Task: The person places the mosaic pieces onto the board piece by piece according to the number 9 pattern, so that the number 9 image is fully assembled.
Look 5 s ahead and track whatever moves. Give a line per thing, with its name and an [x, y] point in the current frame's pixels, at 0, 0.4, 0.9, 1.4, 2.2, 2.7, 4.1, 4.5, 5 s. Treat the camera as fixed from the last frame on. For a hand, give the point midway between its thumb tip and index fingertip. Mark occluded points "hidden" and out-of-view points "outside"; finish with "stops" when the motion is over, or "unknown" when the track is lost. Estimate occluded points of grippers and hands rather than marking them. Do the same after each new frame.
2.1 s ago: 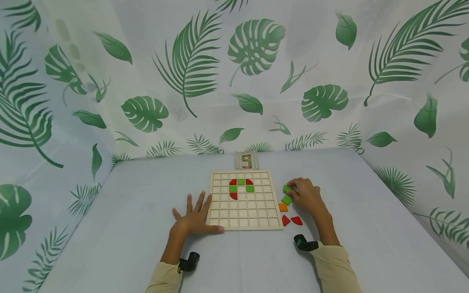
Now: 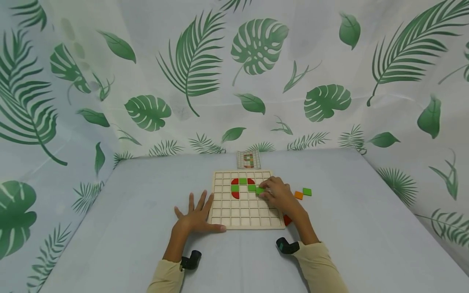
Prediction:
green square tile: [259, 190] [251, 193] [246, 195] stops
right hand: [267, 191] [259, 192] [253, 194] [251, 195] [252, 194] [265, 192] [293, 195] [296, 197] [305, 195]

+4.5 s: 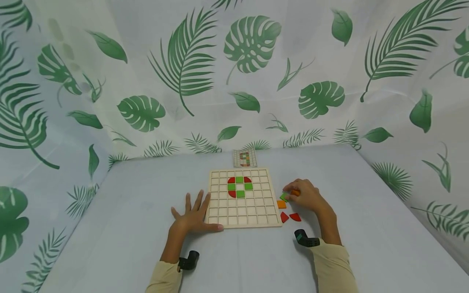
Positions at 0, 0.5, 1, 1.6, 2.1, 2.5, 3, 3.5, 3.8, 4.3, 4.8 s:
orange square tile: [295, 193] [295, 192] [294, 191] [285, 183] [275, 182] [265, 186] [258, 189] [251, 194] stops
right hand: [293, 194] [301, 192] [301, 190] [293, 184] [283, 182] [273, 185] [265, 189] [259, 193] stops

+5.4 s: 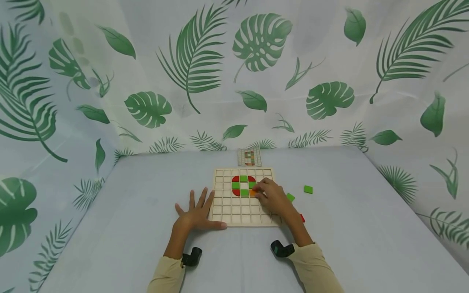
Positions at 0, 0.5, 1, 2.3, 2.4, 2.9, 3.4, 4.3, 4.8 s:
right hand: [261, 193] [261, 193] [261, 193] [275, 189] [278, 189] [287, 191] [292, 193] [298, 194] [300, 194]

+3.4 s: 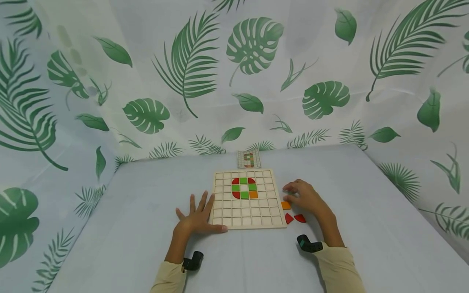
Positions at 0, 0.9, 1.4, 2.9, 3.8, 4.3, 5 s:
green square tile: hidden [292, 195] [292, 194] [284, 193] [265, 198] [258, 203] [256, 203]
right hand: [291, 194] [298, 195] [299, 194] [291, 193] [272, 199] [265, 203] [262, 204]

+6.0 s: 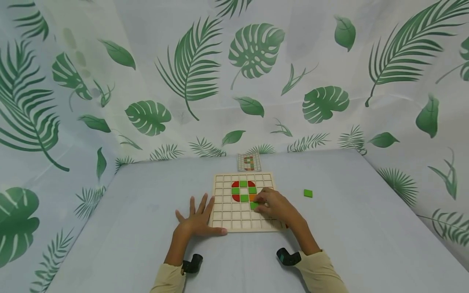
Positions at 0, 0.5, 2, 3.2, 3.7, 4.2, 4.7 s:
right hand: [261, 206] [263, 205] [262, 206] [295, 193] [309, 192] [313, 195] [312, 195]

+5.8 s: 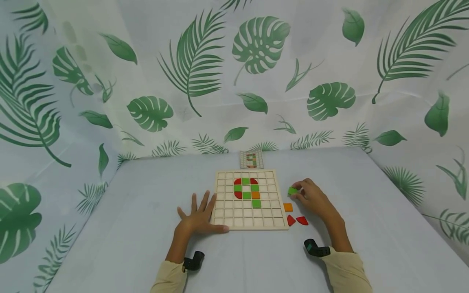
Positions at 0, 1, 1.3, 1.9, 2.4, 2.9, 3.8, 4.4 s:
green square tile: [293, 191] [268, 205] [264, 208] [259, 212] stops
right hand: [300, 192] [275, 206] [271, 209] [266, 213] stops

